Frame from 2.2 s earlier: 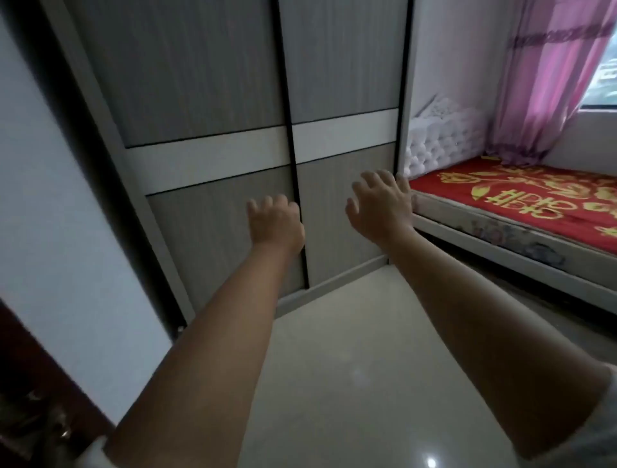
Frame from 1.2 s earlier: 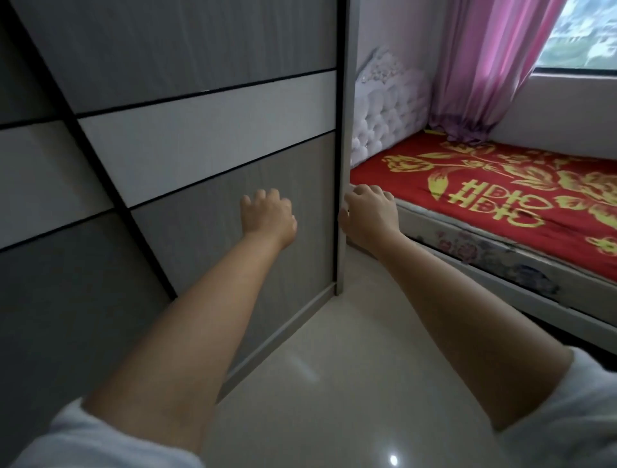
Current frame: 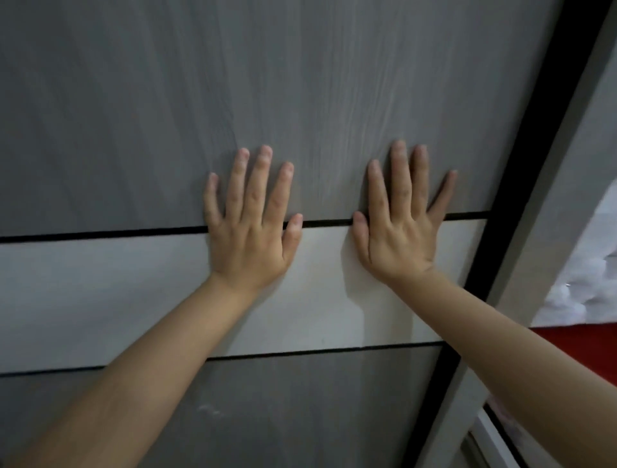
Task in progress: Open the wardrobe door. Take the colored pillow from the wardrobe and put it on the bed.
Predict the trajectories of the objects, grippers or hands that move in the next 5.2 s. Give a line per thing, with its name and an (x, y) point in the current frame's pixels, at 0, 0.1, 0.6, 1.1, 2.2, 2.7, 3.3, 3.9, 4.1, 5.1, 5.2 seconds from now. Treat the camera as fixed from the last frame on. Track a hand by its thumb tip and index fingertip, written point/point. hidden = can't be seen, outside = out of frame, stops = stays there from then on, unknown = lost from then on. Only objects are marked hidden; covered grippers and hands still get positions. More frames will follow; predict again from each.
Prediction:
grey sliding wardrobe door with white stripe: (222, 261) (217, 264) (157, 268) (11, 280) outside outside outside hidden hidden hidden hidden
multicolored feather-print pillow: hidden hidden hidden (319, 339) (319, 339) (319, 339) (319, 339) (319, 339) (319, 339) (293, 375) (282, 379)
left hand: (291, 207)/(277, 160) (285, 205)/(271, 158) (182, 205)/(182, 138) outside outside outside outside (248, 314)/(253, 309) (287, 309)/(289, 306) (275, 353)/(269, 352) (267, 354)/(259, 360)
right hand: (359, 203)/(376, 158) (358, 204)/(373, 157) (291, 213)/(295, 161) (122, 223)/(112, 169) outside outside outside (298, 350)/(310, 342) (329, 339)/(341, 335) (326, 384)/(327, 371) (326, 387)/(326, 373)

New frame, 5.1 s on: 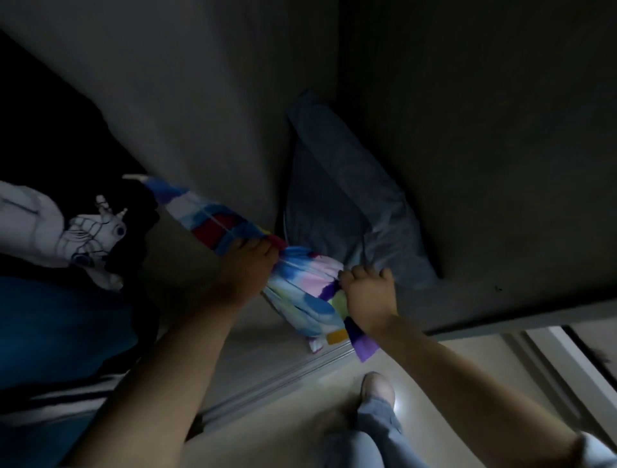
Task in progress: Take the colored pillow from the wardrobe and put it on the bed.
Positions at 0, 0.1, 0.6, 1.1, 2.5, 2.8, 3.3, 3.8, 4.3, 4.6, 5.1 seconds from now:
multicolored feather-print pillow: (294, 280) (285, 295) outside outside outside outside outside outside outside outside outside
left hand: (266, 276)/(256, 277) (259, 293)/(248, 299) outside unknown
right hand: (348, 286)/(341, 268) (353, 297)/(345, 276) outside unknown

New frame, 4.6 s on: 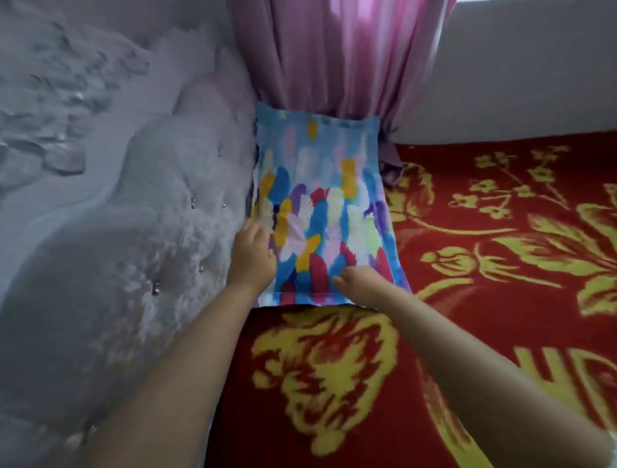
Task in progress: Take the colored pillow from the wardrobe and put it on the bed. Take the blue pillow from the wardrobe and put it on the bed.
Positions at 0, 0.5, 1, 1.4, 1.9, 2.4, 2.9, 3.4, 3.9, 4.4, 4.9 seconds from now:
multicolored feather-print pillow: (318, 212) (320, 218) (332, 242) stops
left hand: (262, 251)/(263, 237) (281, 293)/(286, 286) outside unknown
right hand: (334, 274)/(346, 283) (353, 295)/(357, 290) outside/(342, 447) unknown

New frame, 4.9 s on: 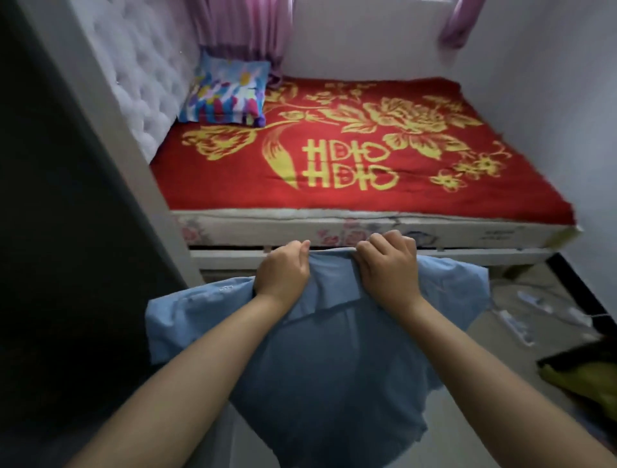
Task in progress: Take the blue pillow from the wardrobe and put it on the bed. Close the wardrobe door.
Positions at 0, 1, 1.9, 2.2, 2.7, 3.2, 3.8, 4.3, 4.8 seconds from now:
plain blue pillow: (333, 352) outside (213, 145) (217, 159) (207, 152) (199, 143) (208, 224) stops
left hand: (301, 239)/(295, 259) outside (178, 152)/(168, 156) (171, 173)/(159, 179) (142, 154)/(139, 161) (146, 170)/(140, 172) (131, 123)/(120, 128) (246, 276)/(226, 303) unknown
right hand: (367, 254)/(367, 260) outside (233, 151)/(246, 155) (233, 169)/(245, 175) (226, 158)/(232, 164) (214, 152)/(215, 155) (158, 97)/(153, 98) (225, 164)/(200, 164) unknown

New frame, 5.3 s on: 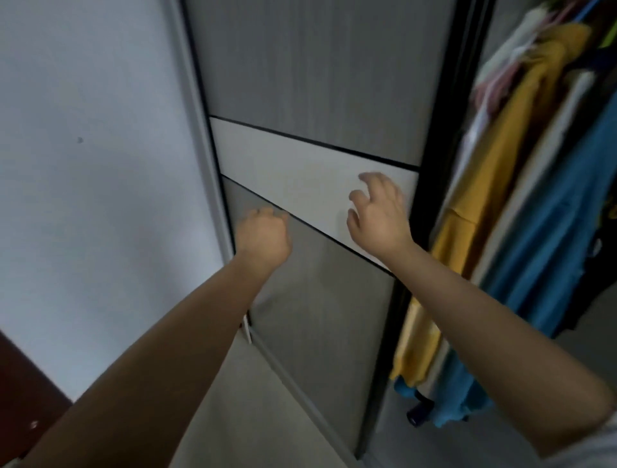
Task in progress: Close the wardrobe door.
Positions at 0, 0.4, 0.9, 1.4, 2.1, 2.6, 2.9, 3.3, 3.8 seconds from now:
grey sliding wardrobe door with white stripe: (299, 174) (294, 165) (290, 160) (289, 164) (323, 181) (379, 193) (435, 216) (570, 270) outside
left hand: (279, 225)/(275, 219) (268, 160)/(275, 152) (302, 145)/(308, 126) (300, 145)/(309, 122) (344, 164)/(362, 141) (432, 187)/(461, 162) (525, 213)/(569, 183) outside outside
right hand: (357, 213)/(361, 200) (332, 162)/(343, 146) (334, 155)/(345, 135) (333, 156)/(343, 128) (433, 180)/(478, 166) (558, 232)/outside outside outside unknown

